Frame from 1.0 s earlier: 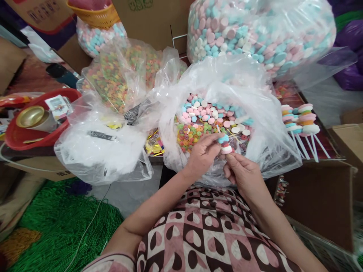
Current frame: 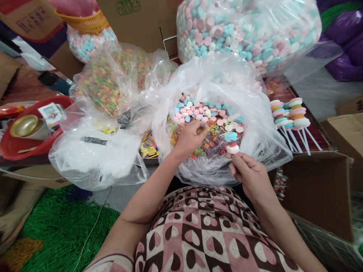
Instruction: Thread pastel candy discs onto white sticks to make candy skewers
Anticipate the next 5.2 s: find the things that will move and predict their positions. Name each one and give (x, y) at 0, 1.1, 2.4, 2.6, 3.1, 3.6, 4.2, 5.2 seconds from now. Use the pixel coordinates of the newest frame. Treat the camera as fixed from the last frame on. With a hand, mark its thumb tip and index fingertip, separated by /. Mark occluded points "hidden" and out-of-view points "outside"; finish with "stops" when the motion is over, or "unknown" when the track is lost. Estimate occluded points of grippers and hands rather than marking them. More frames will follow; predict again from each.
pastel candy skewer: (232, 144) (216, 151) (218, 146) (215, 150) (244, 141) (257, 142) (253, 143) (225, 144)
blue candy disc: (231, 137) (214, 143) (215, 139) (212, 143) (244, 136) (258, 136) (254, 137) (223, 138)
yellow gummy ring: (205, 127) (204, 131) (211, 134) (210, 137) (243, 130) (257, 130) (251, 131) (220, 133)
left hand: (208, 131)/(208, 131) (205, 128)/(200, 129) (206, 132)/(207, 130) (209, 132)/(211, 132) (220, 125)/(225, 122) (227, 122)/(226, 123) (221, 120)/(222, 118) (216, 123)/(214, 119)
right hand: (231, 153)/(226, 158) (217, 160)/(213, 165) (218, 155)/(215, 161) (216, 157)/(214, 162) (242, 151)/(239, 154) (254, 152)/(249, 154) (249, 153)/(246, 155) (229, 154)/(225, 157)

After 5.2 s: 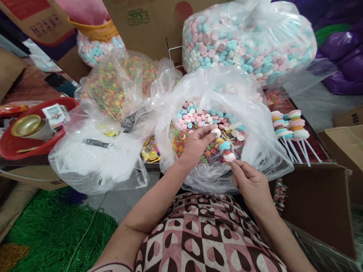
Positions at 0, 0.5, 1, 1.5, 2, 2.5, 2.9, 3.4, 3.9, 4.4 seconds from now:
pastel candy skewer: (227, 152) (228, 152) (221, 145) (231, 145) (284, 125) (294, 125) stops
blue candy disc: (225, 146) (224, 146) (220, 142) (226, 142) (282, 119) hidden hidden hidden hidden hidden
yellow gummy ring: (222, 141) (220, 142) (217, 136) (223, 136) hidden hidden hidden hidden hidden hidden
pink and white candy disc: (216, 132) (218, 137) (215, 132) (221, 131) (277, 113) (292, 114) stops
left hand: (219, 131)/(217, 127) (218, 137)/(221, 134) (210, 129)/(211, 124) (211, 130)/(213, 123) (209, 140)/(210, 138) (207, 141)/(210, 138) (209, 146)/(216, 144) (210, 147)/(217, 146) (210, 148)/(217, 146) (207, 141)/(213, 139)
right hand: (231, 163)/(227, 165) (232, 162)/(228, 165) (225, 156)/(220, 163) (243, 160)/(233, 167) (293, 136)/(286, 134) (237, 142)/(230, 142) (250, 130)/(248, 125) (231, 123)/(230, 120) (223, 110)/(223, 109) (218, 116)/(214, 115)

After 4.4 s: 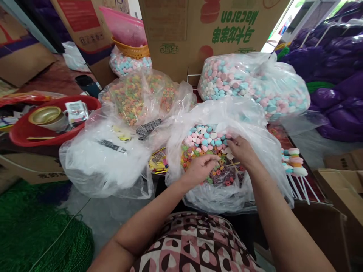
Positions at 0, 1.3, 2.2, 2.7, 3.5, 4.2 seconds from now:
plastic bag of white sticks: (107, 157) (118, 163) (113, 163) (118, 159) (90, 170) (114, 162)
left hand: (216, 162)/(221, 161) (108, 156)/(110, 154) (112, 174)/(118, 164) (116, 173)/(123, 162) (82, 173)/(98, 166) (107, 146)/(109, 142)

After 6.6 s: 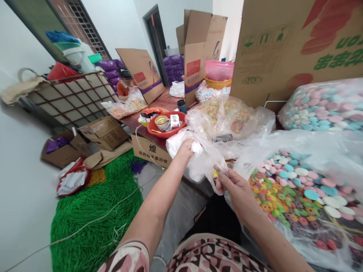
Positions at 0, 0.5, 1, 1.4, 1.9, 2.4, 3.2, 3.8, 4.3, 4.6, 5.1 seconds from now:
plastic bag of white sticks: (199, 151) (204, 146) (207, 148) stops
bundle of white sticks: (194, 147) (184, 166) (268, 195) (292, 205) (313, 203) (303, 202) (299, 194) (305, 199) (304, 205) stops
left hand: (204, 139)/(205, 139) (191, 158)/(192, 154) (282, 200)/(269, 174) (321, 213)/(303, 189) (347, 214)/(328, 189) (333, 209)/(309, 188) (325, 201)/(316, 184) (333, 207)/(325, 187) (332, 217)/(324, 194) (333, 217)/(326, 194) (326, 213)/(323, 197)
right hand: (217, 171)/(218, 181) (217, 170)/(217, 178) (277, 193)/(263, 187) (344, 225)/(333, 216) outside (344, 226)/(329, 216) outside outside outside outside (349, 225)/(343, 230)

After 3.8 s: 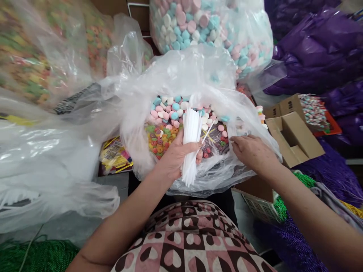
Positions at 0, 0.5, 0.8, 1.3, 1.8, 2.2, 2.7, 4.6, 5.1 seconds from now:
bundle of white sticks: (191, 146) (191, 149) (191, 148) (190, 149) (169, 145) (167, 146) (173, 146) (219, 140) (220, 139)
left hand: (206, 145)/(198, 122) (207, 152)/(199, 128) (208, 152)/(200, 128) (204, 151)/(199, 133) (181, 143)/(176, 124) (178, 145)/(174, 132) (188, 148)/(183, 131) (226, 137)/(224, 119) (228, 155)/(226, 132)
right hand: (235, 143)/(231, 142) (229, 142)/(225, 139) (223, 145)/(222, 147) (213, 143)/(211, 146) (206, 140)/(199, 141) (195, 142)/(195, 144) (221, 141)/(216, 139) (222, 127)/(214, 129) (215, 121)/(213, 124)

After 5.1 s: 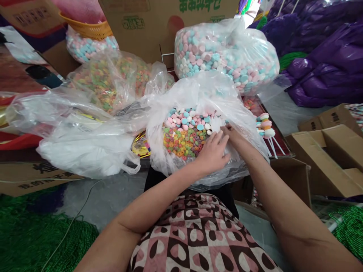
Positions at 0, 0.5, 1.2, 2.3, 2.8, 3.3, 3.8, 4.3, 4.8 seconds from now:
single white stick: hidden hidden (212, 166) (229, 171) (226, 172) (222, 165) (211, 145) (211, 148) (210, 148)
blue candy disc: hidden hidden hidden hidden hidden (183, 120) (193, 135) (194, 141) (191, 143)
blue candy disc: hidden hidden hidden hidden hidden hidden (198, 140) (197, 145) (192, 145)
left hand: (228, 153)/(228, 134) (232, 154)/(227, 135) (202, 144)/(207, 144) (200, 129)/(202, 127) (181, 120)/(181, 119) (181, 122)/(183, 120) (196, 137)/(189, 138) (193, 139)/(193, 142) (195, 142)/(191, 140)
right hand: (221, 126)/(219, 129) (222, 125)/(218, 126) (204, 151)/(204, 159) (221, 151)/(215, 151) (220, 152)/(213, 151) (214, 148)/(210, 147) (195, 141)/(195, 140) (196, 144)/(199, 143) (198, 144)/(197, 142)

